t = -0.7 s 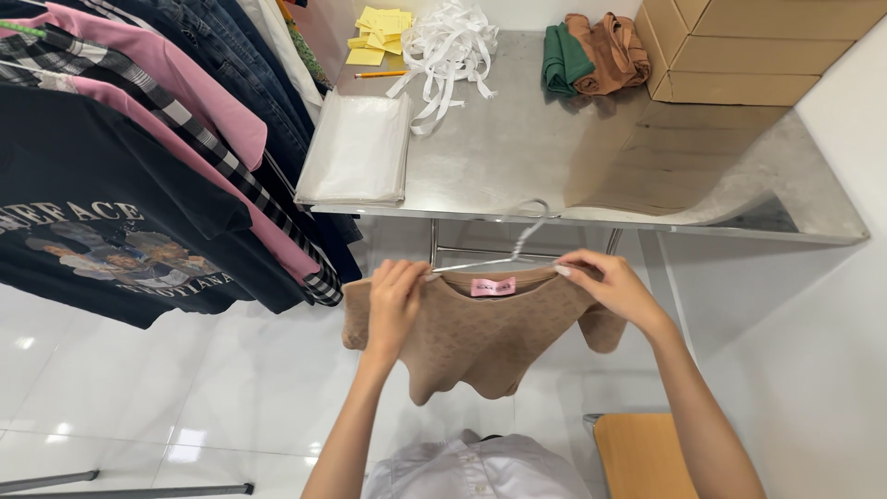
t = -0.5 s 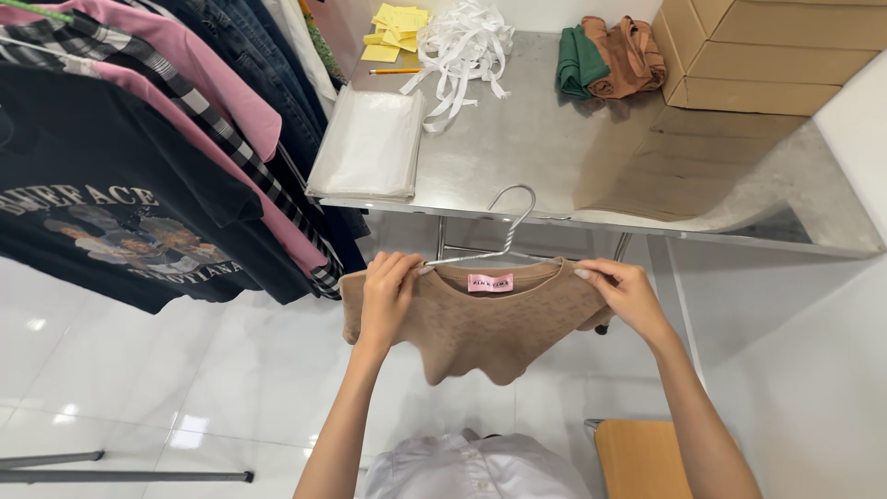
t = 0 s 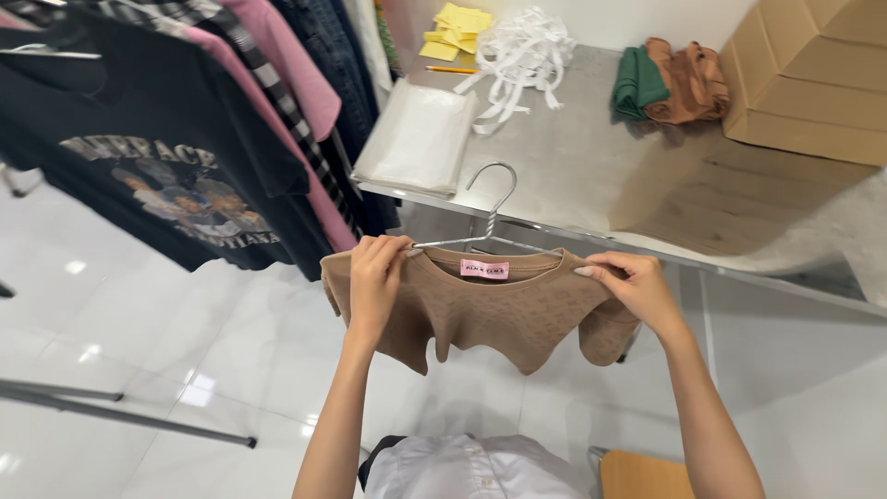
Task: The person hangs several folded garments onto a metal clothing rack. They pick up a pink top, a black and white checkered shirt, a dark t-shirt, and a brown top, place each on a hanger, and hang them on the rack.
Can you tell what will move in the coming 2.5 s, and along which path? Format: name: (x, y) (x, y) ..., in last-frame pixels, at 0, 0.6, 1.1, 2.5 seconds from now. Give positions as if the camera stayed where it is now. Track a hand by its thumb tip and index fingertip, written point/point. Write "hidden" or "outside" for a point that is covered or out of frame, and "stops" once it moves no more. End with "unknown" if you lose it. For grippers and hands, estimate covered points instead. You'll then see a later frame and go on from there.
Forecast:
brown top on a wire hanger: (480, 308) (306, 273) (117, 179) (8, 136)
left hand: (406, 249)/(412, 246) (223, 214)/(221, 205) (81, 155)/(88, 150) (180, 150)/(191, 147)
right hand: (584, 270)/(584, 263) (403, 213)/(402, 220) (229, 122)/(232, 132) (286, 95)/(281, 95)

